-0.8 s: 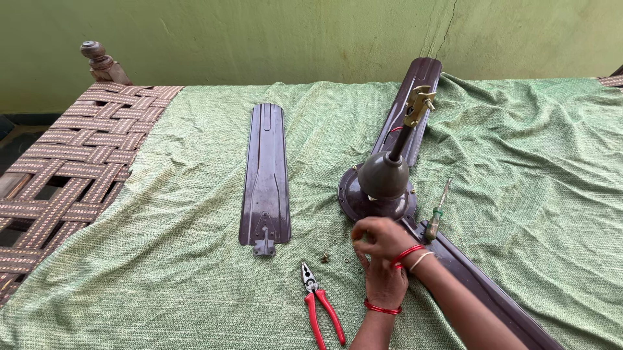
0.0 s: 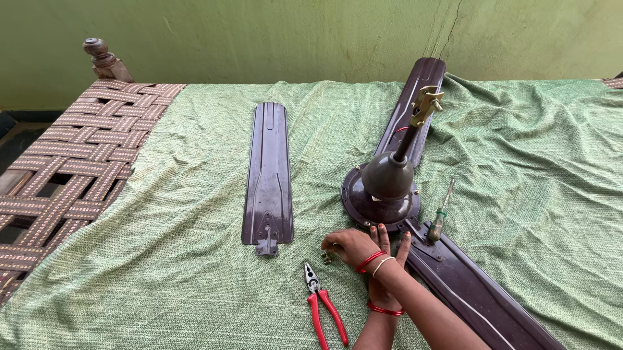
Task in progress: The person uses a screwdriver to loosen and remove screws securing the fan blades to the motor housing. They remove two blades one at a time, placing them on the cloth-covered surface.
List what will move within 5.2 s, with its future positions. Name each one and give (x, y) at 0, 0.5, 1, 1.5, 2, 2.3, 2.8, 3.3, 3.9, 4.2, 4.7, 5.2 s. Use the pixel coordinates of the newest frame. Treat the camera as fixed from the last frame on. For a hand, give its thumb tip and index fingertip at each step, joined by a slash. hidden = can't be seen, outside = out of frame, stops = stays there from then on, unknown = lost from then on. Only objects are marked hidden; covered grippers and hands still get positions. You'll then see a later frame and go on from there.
green-handled screwdriver: (441, 212) (441, 212) (447, 209) (461, 208) (454, 211) stops
dark brown fan blade: (477, 296) (477, 296) (477, 296) (477, 296) (478, 294) (476, 294) (469, 294) (403, 286) (337, 264) (291, 240) (247, 218) (227, 197)
left hand: (417, 262)/(406, 232) (400, 264)/(407, 232) (399, 259)/(407, 232) (398, 259)/(408, 232) (400, 258)/(409, 233) (402, 255)/(408, 232) (385, 251)/(378, 222) (338, 237)/(354, 243) (290, 214)/(301, 216) (246, 214)/(260, 218) (197, 220)/(210, 218) (193, 224)/(201, 217)
right hand: (330, 249)/(324, 247) (418, 211)/(418, 208) (429, 227)/(438, 212) (459, 227)/(457, 214) (434, 235)/(447, 236) (433, 233)/(450, 233) (424, 225)/(439, 224) (369, 197)/(382, 195) (346, 218)/(352, 205) (322, 261)/(333, 202) (293, 251)/(297, 202) (284, 212)/(281, 216)

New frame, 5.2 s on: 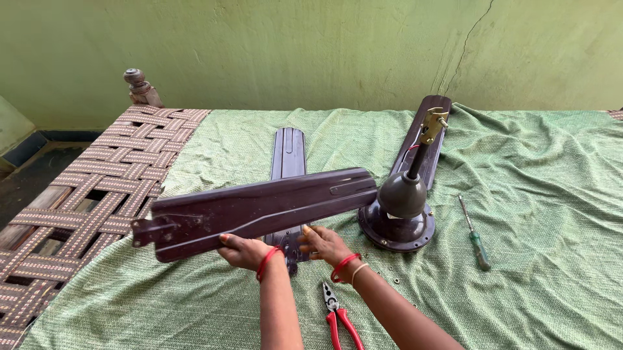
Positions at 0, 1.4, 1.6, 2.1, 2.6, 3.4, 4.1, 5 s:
dark brown fan blade: (261, 211) (294, 188) (289, 192) stops
left hand: (222, 238)/(228, 231) (299, 231)/(299, 224) (297, 232)/(296, 226) (297, 236)/(300, 233) (296, 241)/(301, 244) (303, 243)/(305, 250) (389, 242)/(359, 233) (364, 221)/(352, 208)
right hand: (307, 228)/(303, 232) (306, 217)/(313, 197) (306, 222)/(312, 200) (306, 227)/(307, 208) (414, 171)/(432, 163) (397, 173)/(401, 169) (400, 174)/(401, 170) (395, 177)/(400, 173)

